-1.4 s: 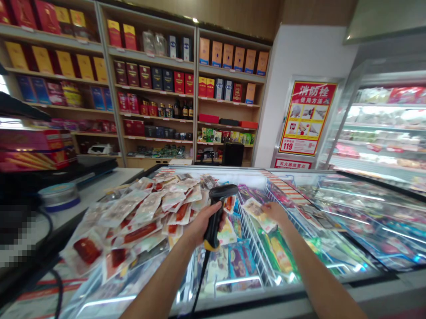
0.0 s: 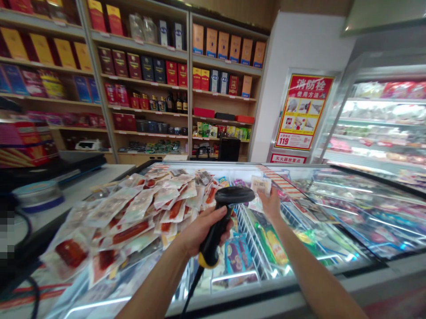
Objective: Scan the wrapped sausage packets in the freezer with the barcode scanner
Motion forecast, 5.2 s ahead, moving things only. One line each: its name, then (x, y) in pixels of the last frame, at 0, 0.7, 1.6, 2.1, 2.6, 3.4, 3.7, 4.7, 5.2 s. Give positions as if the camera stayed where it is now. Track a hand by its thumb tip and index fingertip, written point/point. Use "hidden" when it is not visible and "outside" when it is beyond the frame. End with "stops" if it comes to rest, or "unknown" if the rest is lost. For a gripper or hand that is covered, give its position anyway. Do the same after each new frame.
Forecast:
black and yellow barcode scanner: (222, 221) (211, 212) (221, 209) (215, 216) (215, 219) (208, 211) (206, 209) (212, 214) (212, 213)
white-backed sausage packet: (260, 193) (257, 195) (238, 204) (238, 204) (238, 204) (238, 204) hidden hidden hidden
clear packet with dark contents: hidden hidden hidden (276, 187) (256, 190) (247, 192) (243, 193) (244, 197) (244, 197)
small red sausage packet: hidden hidden hidden hidden hidden hidden hidden (275, 192) (256, 191)
left hand: (226, 208)/(233, 217) (218, 200)/(221, 209) (229, 198)/(230, 208) (222, 205)/(222, 215) (224, 207)/(225, 217) (216, 199)/(217, 210) (215, 196)/(214, 206) (220, 202)/(220, 212) (219, 201)/(219, 210)
right hand: (259, 191)/(263, 188) (256, 193)/(259, 189) (293, 200)/(297, 200) (276, 192)/(277, 187) (262, 194)/(263, 188) unknown

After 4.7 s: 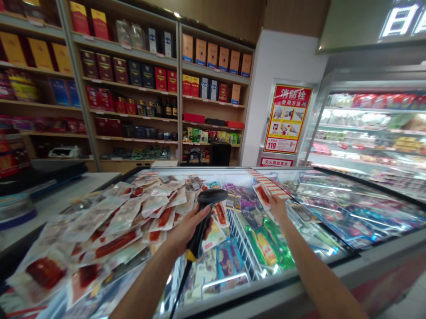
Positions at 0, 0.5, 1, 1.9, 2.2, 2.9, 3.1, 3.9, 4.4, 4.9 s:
black and yellow barcode scanner: (202, 220) (202, 219) (205, 221) (198, 216) (199, 215) (203, 220) (203, 220) (202, 222) (196, 221) (184, 243)
small red sausage packet: (263, 195) (245, 195) (245, 195) (241, 197) (228, 203) stops
clear packet with dark contents: hidden hidden hidden hidden hidden (250, 193) (240, 195) (240, 192) (239, 200) (216, 201)
left hand: (210, 207)/(210, 217) (208, 206)/(209, 215) (212, 209)/(213, 220) (204, 203)/(205, 214) (207, 204)/(207, 214) (211, 208)/(211, 217) (209, 207)/(210, 217) (207, 206)/(211, 216) (200, 206)/(205, 216) (188, 224)/(194, 234)
right hand: (269, 197)/(266, 197) (251, 197)/(247, 195) (251, 197)/(247, 196) (245, 198)/(240, 197) (259, 197)/(262, 192) (253, 198)/(254, 194) (244, 193)/(246, 191) (243, 194)/(245, 191) (243, 199)/(243, 194) (215, 211)/(218, 199)

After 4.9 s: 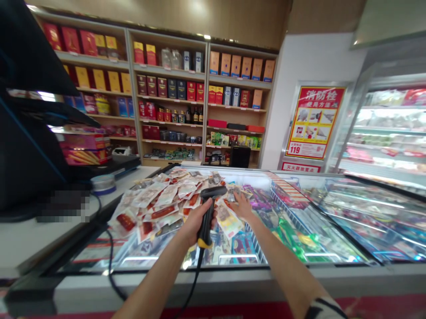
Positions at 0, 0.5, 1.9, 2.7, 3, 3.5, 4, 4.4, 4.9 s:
black and yellow barcode scanner: (208, 213) (205, 226) (204, 224) (221, 219) (208, 219) (210, 219) (212, 222) (221, 220) (214, 222)
clear packet with dark contents: hidden hidden hidden hidden hidden (250, 203) (259, 201) (253, 201) (275, 205)
clear packet with dark contents: (234, 193) (235, 196) (250, 196) (258, 197) (287, 203) (294, 209) hidden hidden hidden
left hand: (211, 200)/(215, 209) (211, 212)/(214, 221) (210, 209)/(214, 218) (228, 208)/(230, 217) (216, 207)/(217, 216) (217, 206)/(217, 215) (221, 207)/(222, 217) (228, 207)/(229, 217) (222, 206)/(223, 216)
right hand: (232, 201)/(235, 192) (233, 212)/(237, 201) (252, 197)/(254, 199) (261, 198)/(260, 193) (288, 203)/(292, 198) (248, 199)/(259, 197) (261, 197)/(270, 186) (257, 197)/(263, 185) (279, 202)/(281, 191)

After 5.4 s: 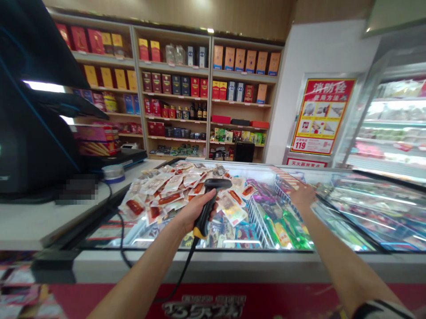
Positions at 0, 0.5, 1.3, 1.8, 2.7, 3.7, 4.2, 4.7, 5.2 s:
black and yellow barcode scanner: (208, 205) (206, 209) (218, 203) (201, 205) (211, 208) (204, 208) (200, 209) (207, 210) (209, 207)
clear packet with dark contents: (298, 191) (300, 200) (300, 200) hidden hidden hidden hidden hidden hidden
small red sausage packet: (248, 191) (247, 187) (252, 184) (289, 196) (290, 199) hidden hidden hidden hidden
red sausage packet: (235, 198) (235, 198) (235, 198) (235, 198) (248, 186) (285, 198) (287, 201) stops
pale yellowish sausage packet: (234, 212) (234, 212) (234, 212) (234, 212) (234, 212) (234, 212) (230, 209) (242, 197) (247, 193)
left hand: (216, 191)/(218, 200) (215, 195)/(216, 206) (226, 188)/(227, 200) (209, 191)/(210, 200) (219, 193)/(220, 203) (212, 195)/(213, 204) (209, 197)/(208, 205) (216, 197)/(216, 206) (219, 193)/(219, 203)
right hand: (292, 188)/(295, 184) (248, 192)/(251, 187) (254, 191)/(255, 180) (289, 199)/(292, 196) (248, 189)/(251, 179) (285, 199)/(287, 195) (231, 202)/(237, 191) (241, 193)/(247, 178) (245, 192)/(252, 178)

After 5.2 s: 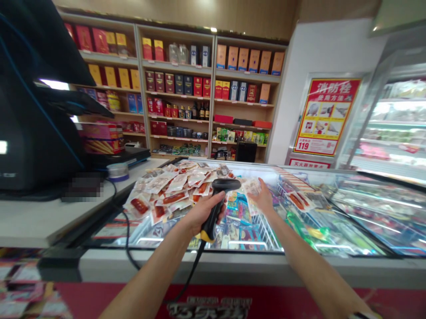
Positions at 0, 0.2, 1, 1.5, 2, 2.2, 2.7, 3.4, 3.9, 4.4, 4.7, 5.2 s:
black and yellow barcode scanner: (216, 206) (215, 207) (203, 204) (210, 208) (220, 207) (216, 204) (198, 207) (197, 211) (220, 207) (223, 209) (223, 207) (206, 206)
white-backed sausage packet: hidden hidden (240, 186) (250, 190) (249, 193) (258, 194) (289, 194) (285, 195) (285, 195) (285, 195) (285, 195) hidden
pale yellowish sausage packet: (252, 193) (255, 192) (292, 199) (292, 199) (292, 199) (292, 199) hidden hidden hidden hidden hidden hidden
red sausage packet: hidden hidden hidden hidden hidden hidden (230, 185) (228, 185) (254, 189) (258, 190) (259, 190) (280, 191)
left hand: (225, 193)/(226, 203) (224, 193)/(225, 204) (212, 192)/(212, 201) (219, 193)/(220, 203) (229, 192)/(231, 203) (225, 190)/(226, 201) (207, 193)/(206, 202) (206, 195)/(206, 205) (229, 193)/(228, 203) (233, 195)/(232, 204) (231, 193)/(232, 203) (215, 193)/(215, 202)
right hand: (249, 192)/(257, 178) (254, 194)/(260, 179) (244, 181)/(254, 178) (255, 190)/(254, 181) (253, 194)/(253, 182) (263, 195)/(262, 185) (292, 196)/(288, 194) (230, 188)/(235, 181) (254, 194)/(256, 182) (256, 195)/(258, 183) (258, 195)/(259, 182) (279, 196)/(282, 195)

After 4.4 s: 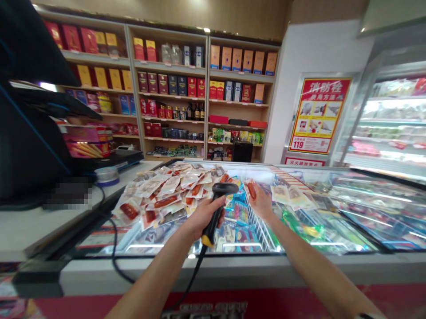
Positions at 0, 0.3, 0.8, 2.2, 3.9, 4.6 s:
black and yellow barcode scanner: (216, 212) (215, 210) (198, 210) (208, 210) (178, 212) (206, 207)
red sausage packet: (252, 191) (253, 191) (275, 191) (277, 194) stops
short red sausage packet: (214, 205) (214, 205) (214, 205) (247, 188) (270, 197) (270, 197)
white and orange sausage packet: hidden hidden hidden hidden (221, 183) (240, 190)
left hand: (225, 197)/(225, 206) (224, 195)/(225, 205) (207, 195)/(207, 205) (217, 195)/(217, 205) (189, 197)/(188, 206) (217, 194)/(215, 204)
right hand: (251, 195)/(253, 184) (253, 196)/(254, 183) (275, 196)/(278, 195) (248, 192)/(249, 183) (228, 183)/(226, 186) (246, 192)/(248, 195)

